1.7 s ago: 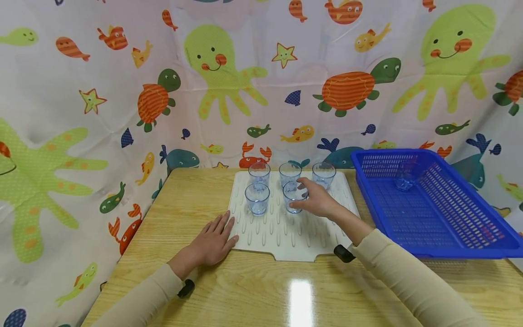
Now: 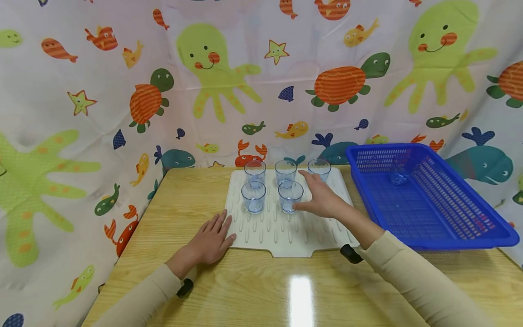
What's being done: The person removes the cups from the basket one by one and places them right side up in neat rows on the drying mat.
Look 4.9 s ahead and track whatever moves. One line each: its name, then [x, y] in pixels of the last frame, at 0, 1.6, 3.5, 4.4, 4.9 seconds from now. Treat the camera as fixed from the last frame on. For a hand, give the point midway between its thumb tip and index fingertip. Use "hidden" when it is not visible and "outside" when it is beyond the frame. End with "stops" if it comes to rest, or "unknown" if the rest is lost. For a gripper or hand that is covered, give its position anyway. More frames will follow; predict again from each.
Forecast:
right hand: [298, 187] [350, 183] [409, 161] unknown

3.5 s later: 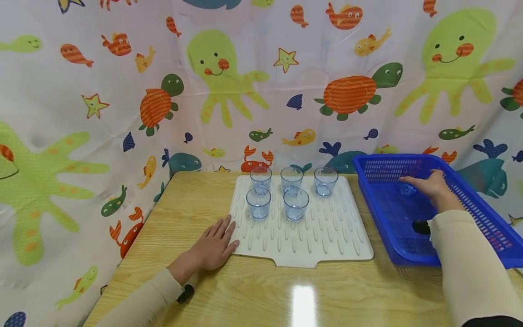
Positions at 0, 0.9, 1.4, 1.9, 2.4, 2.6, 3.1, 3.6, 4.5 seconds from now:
clear blue plastic cup: [409, 181] [410, 179] [410, 178] [403, 184] [394, 189] [392, 191] [386, 187] [352, 185] [332, 199]

